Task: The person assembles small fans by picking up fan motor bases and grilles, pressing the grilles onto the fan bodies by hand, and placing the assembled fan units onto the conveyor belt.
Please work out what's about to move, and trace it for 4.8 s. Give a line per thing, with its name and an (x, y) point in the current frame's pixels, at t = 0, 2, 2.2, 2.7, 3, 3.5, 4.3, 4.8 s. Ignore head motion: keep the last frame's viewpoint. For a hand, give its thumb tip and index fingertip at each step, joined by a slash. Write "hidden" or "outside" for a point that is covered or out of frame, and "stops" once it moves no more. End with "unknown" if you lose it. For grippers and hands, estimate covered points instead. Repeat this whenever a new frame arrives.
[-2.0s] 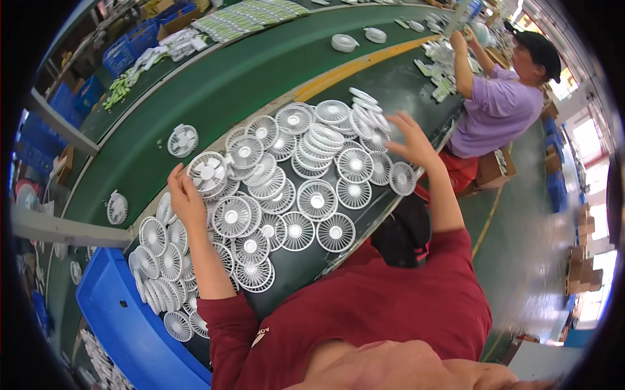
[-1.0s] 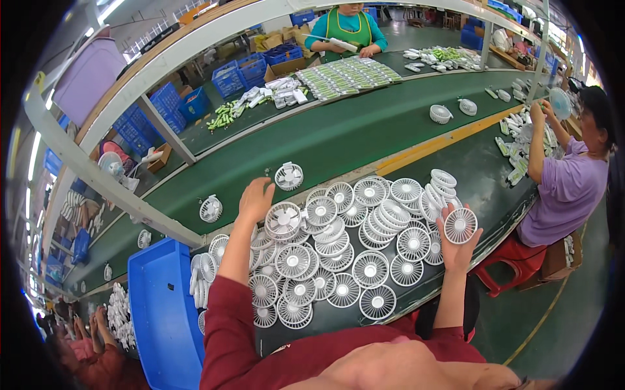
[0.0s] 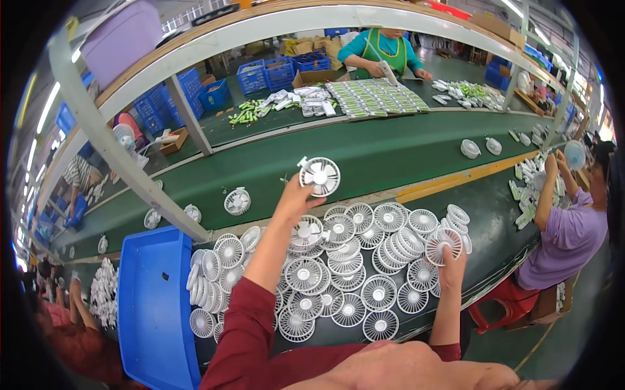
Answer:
white fan body with blades: (319, 176) (258, 241) (264, 236) (391, 188) (376, 179) stops
round white fan grille: (443, 247) (265, 238) (271, 232) (391, 183) (379, 176) stops
white fan body with blades: (306, 232) (306, 232) (306, 232) (306, 232) (304, 229) (295, 225) (319, 223) (302, 234)
round white fan grille: hidden hidden hidden (340, 229) (340, 229) (336, 233) (325, 218) (309, 231)
left hand: (313, 189)/(312, 172) (313, 235)/(310, 218) (320, 236)/(311, 215) (314, 228)/(303, 208) (299, 229)/(289, 211) (279, 219)/(273, 215) (307, 219)/(310, 220) (294, 221)/(304, 214)
right hand: (443, 244)/(444, 232) (325, 243)/(320, 214) (329, 236)/(320, 213) (391, 188)/(406, 172) (351, 232)/(351, 205) (343, 245)/(341, 225) (336, 221)/(336, 196) (310, 253)/(316, 210)

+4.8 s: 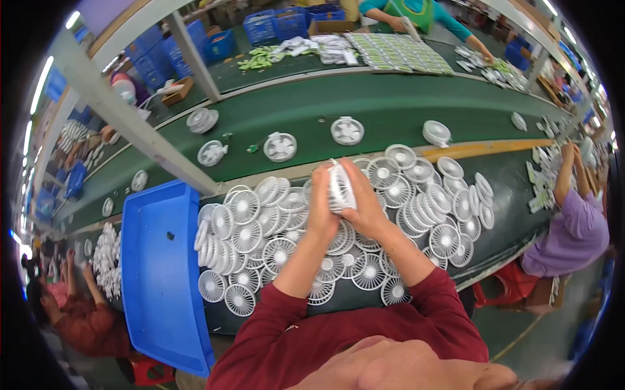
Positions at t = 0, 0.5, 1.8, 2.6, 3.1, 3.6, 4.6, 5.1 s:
white fan body with blades: (336, 188) (341, 184) (435, 132) stops
round white fan grille: (346, 186) (347, 177) (436, 129) stops
white fan body with blades: (347, 131) (347, 131) (383, 125) (337, 170) (343, 177) (354, 182) (327, 177) (339, 184)
round white fan grille: hidden hidden hidden hidden (410, 151) (375, 170) (341, 174) (346, 175)
left hand: (320, 172)/(332, 166) (352, 191)/(336, 171) (360, 192)/(352, 173) (319, 166)/(338, 158) (329, 163)/(350, 157) (339, 161)/(353, 156) (321, 174)/(323, 159) (351, 192)/(339, 171)
right hand: (341, 210)/(346, 163) (358, 181)/(339, 169) (386, 136)/(393, 116) (379, 162)/(374, 141) (402, 155)/(406, 141) (373, 179)/(372, 168) (334, 190)/(335, 153) (354, 165)/(330, 164)

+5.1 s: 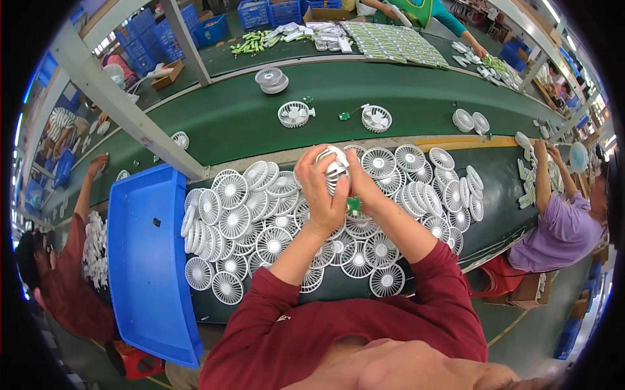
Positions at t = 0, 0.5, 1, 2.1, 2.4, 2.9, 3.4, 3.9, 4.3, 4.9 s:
white fan body with blades: (332, 168) (335, 164) (344, 160) (464, 112) stops
round white fan grille: (339, 159) (338, 159) (344, 155) (466, 110) stops
white fan body with blades: (376, 119) (376, 119) (376, 119) (404, 119) (399, 121) (373, 183) stops
white fan body with blades: (294, 114) (294, 114) (294, 114) (333, 115) (330, 128) (315, 186) (331, 191) (325, 185) (328, 178) (328, 178)
white fan body with blades: (179, 141) (179, 141) (179, 141) (179, 141) (179, 141) (179, 141) (179, 141) (179, 141) (179, 141) (251, 130)
stack of white fan grilles: (271, 80) (271, 80) (271, 80) (271, 80) (271, 80) (271, 80) (337, 86) (361, 124) (409, 172) (412, 161)
round white fan grille: hidden hidden hidden hidden hidden (327, 107) (350, 116) (350, 116) hidden hidden
left hand: (344, 177)/(332, 155) (320, 155)/(322, 140) (317, 154)/(324, 139) (326, 111)/(317, 105) (319, 118)/(318, 116) (306, 167)/(308, 160) (314, 180)/(320, 172) (312, 176)/(317, 169) (276, 142)/(272, 141) (245, 126)/(240, 127)
right hand: (346, 149)/(321, 149) (340, 156)/(329, 141) (342, 168)/(334, 135) (404, 123)/(414, 108) (405, 121)/(404, 112) (348, 111)/(348, 100) (324, 82)/(335, 68) (358, 118)/(352, 109) (407, 169)/(399, 152) (408, 181)/(404, 166)

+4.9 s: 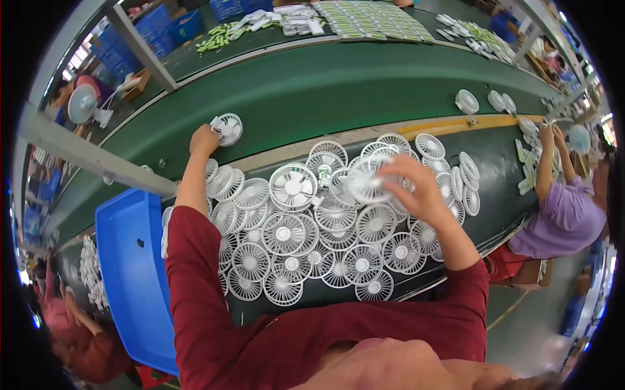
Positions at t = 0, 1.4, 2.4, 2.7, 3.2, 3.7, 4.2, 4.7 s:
white fan body with blades: (227, 129) (403, 244) (420, 278) (413, 258) (508, 225) (460, 190) (400, 117) (418, 105)
round white fan grille: (372, 178) (431, 260) (424, 276) (418, 255) (511, 217) (467, 187) (401, 112) (421, 102)
round white fan grille: hidden hidden hidden hidden hidden hidden (386, 149) (401, 155)
left hand: (214, 131)/(210, 132) (358, 196)/(377, 183) (412, 259)/(406, 233) (394, 244)/(390, 203) (420, 270)/(426, 249) (350, 252)/(356, 240) (256, 169)/(253, 158) (288, 161)/(282, 156)
right hand: (388, 184)/(381, 168) (386, 256)/(392, 230) (421, 279)/(411, 213) (400, 270)/(418, 192) (504, 215)/(520, 185) (451, 186)/(467, 155) (393, 120)/(417, 102) (386, 174)/(392, 138)

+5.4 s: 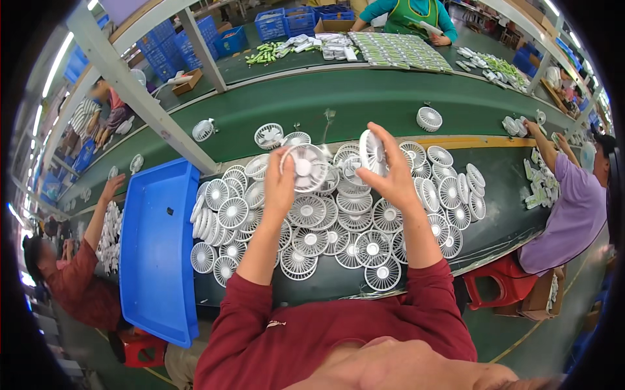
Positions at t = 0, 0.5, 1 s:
white fan body with blades: (305, 168) (330, 174) (325, 173)
round white fan grille: (372, 156) (339, 171) (328, 172)
left hand: (285, 156)/(291, 150) (303, 160)/(326, 153) (327, 183)/(318, 171)
right hand: (357, 172)/(370, 128) (324, 198)/(333, 149) (332, 179)/(325, 157)

